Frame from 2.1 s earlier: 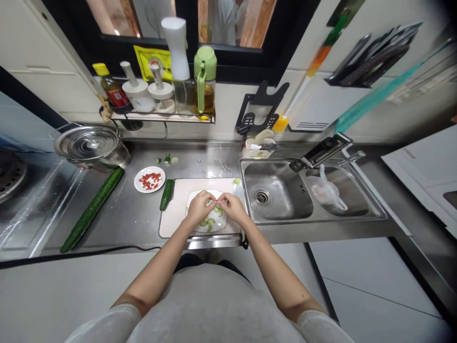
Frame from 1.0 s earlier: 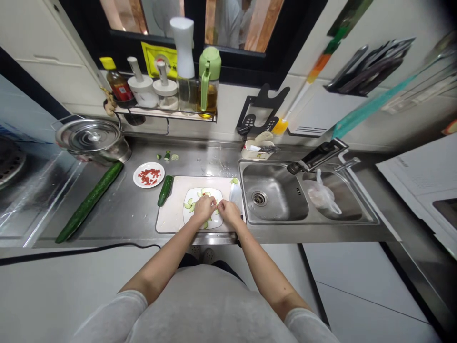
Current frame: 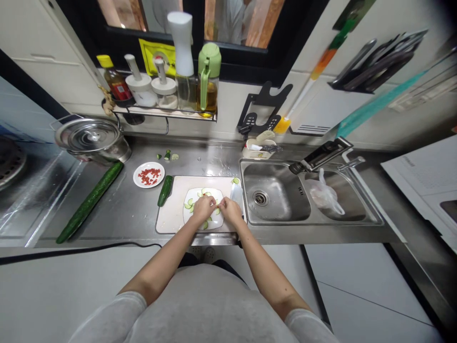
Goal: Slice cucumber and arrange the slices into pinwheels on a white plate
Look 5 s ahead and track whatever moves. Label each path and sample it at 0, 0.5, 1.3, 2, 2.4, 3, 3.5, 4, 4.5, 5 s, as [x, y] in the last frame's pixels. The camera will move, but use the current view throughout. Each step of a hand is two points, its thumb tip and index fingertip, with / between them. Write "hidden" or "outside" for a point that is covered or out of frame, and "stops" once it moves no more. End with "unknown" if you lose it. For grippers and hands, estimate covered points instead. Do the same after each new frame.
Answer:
small red chili piece: hidden hidden hidden hidden [144, 177] [196, 201] [203, 207] hidden hidden hidden
left hand: [215, 205]/[214, 204] [197, 200]/[197, 200] [136, 178]/[137, 178] [143, 178]/[143, 178] [149, 175]/[146, 176] [195, 203]/[196, 201] [200, 210]/[203, 207] [197, 214]/[199, 211] [201, 217]/[202, 215] [201, 217]/[203, 215]
right hand: [220, 204]/[221, 205] [228, 202]/[227, 205] [225, 199]/[226, 201] [225, 199]/[227, 202] [222, 199]/[223, 202] [204, 204]/[204, 204] [205, 208]/[205, 210] [207, 216]/[207, 219] stops

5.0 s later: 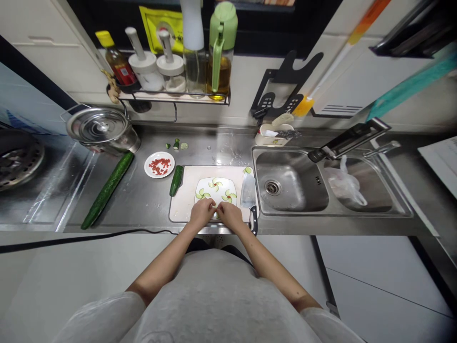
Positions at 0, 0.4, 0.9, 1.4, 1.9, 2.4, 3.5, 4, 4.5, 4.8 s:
left hand: [213, 208]/[215, 206] [213, 206]/[214, 204] [214, 208]/[214, 206] [212, 208]/[213, 206] [210, 204]/[211, 202] [193, 188]/[193, 188] [151, 165]/[153, 164] [153, 166]/[154, 166] [155, 161]/[155, 161] [163, 161]/[164, 159]
right hand: [218, 209]/[219, 211] [222, 206]/[222, 208] [217, 208]/[219, 209] [219, 206]/[219, 207] [235, 198]/[234, 200] [233, 195]/[233, 199] [234, 195]/[235, 198] [233, 195]/[234, 198] [231, 195]/[232, 198] [228, 193]/[229, 196]

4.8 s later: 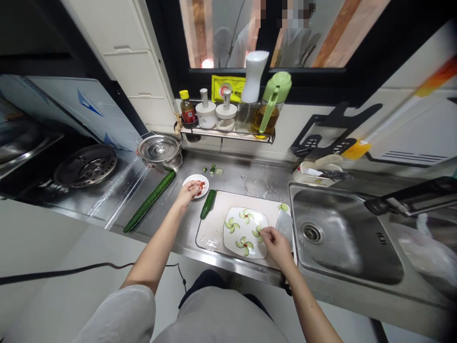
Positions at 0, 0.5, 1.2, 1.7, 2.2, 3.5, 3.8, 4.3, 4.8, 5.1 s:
small red chili piece: [198, 188] [228, 208] [235, 221] [235, 226] [232, 226] hidden hidden hidden [233, 229] [233, 229]
left hand: [201, 185]/[201, 184] [227, 204]/[225, 199] [233, 216]/[233, 213] [224, 224]/[225, 221] [229, 224]/[229, 222] [229, 224]/[229, 221] [229, 224]/[229, 222] [228, 222]/[228, 221] [224, 235]/[221, 228] [227, 240]/[225, 231]
right hand: [262, 231]/[261, 234] [238, 215]/[233, 209] [237, 221]/[235, 223] [236, 224]/[235, 227] [235, 223]/[234, 226] [235, 224]/[235, 224] [234, 224]/[235, 225] [238, 222]/[237, 222] [271, 244]/[270, 241] [267, 250]/[266, 245]

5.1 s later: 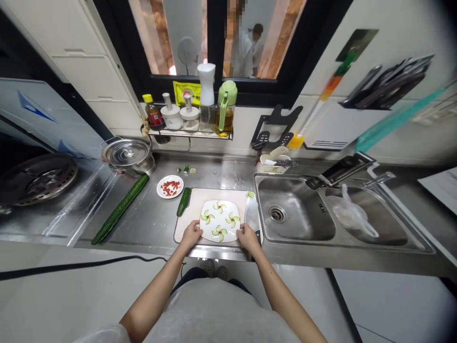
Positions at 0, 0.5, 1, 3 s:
left hand: [204, 230]/[202, 222] [202, 229]/[199, 221] [202, 235]/[199, 224] [212, 218]/[214, 215]
right hand: [239, 231]/[238, 228] [243, 229]/[244, 226] [250, 232]/[252, 231] unknown

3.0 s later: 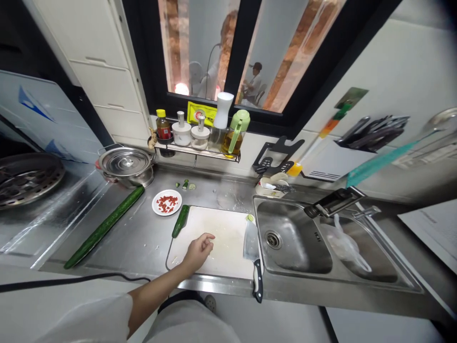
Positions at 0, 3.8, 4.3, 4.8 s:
left hand: [212, 244]/[214, 240] [197, 224]/[197, 219] [192, 229]/[191, 222] [196, 233]/[194, 226]

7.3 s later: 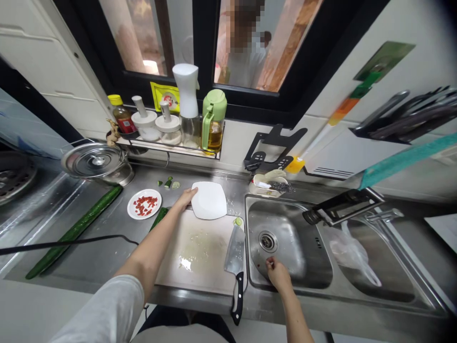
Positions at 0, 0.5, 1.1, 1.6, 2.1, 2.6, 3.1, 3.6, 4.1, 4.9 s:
short cucumber piece: [159, 219] [159, 219] [159, 219] [159, 219] [159, 219] [160, 222] [159, 228] [188, 254] [189, 248] [187, 253]
black-handled kitchen knife: [236, 266] [236, 266] [236, 266] [236, 266] [235, 266] [237, 266] [234, 268] [230, 267] [228, 264] [227, 258]
left hand: [200, 186]/[199, 192] [203, 184]/[202, 188] [201, 187]/[196, 185] [199, 188]/[196, 184] [168, 231]/[169, 224] [161, 231]/[156, 217] [159, 238]/[160, 222] [177, 262]/[189, 248] [188, 254]/[195, 243] [187, 261]/[193, 249]
right hand: [268, 261]/[266, 263] [271, 263]/[268, 265] [271, 263]/[268, 265] [268, 267]/[266, 269] [240, 277]/[242, 276] [234, 280]/[242, 268] [234, 278]/[241, 269] [231, 277]/[233, 268] [230, 270]/[231, 267] [228, 266]/[230, 265]

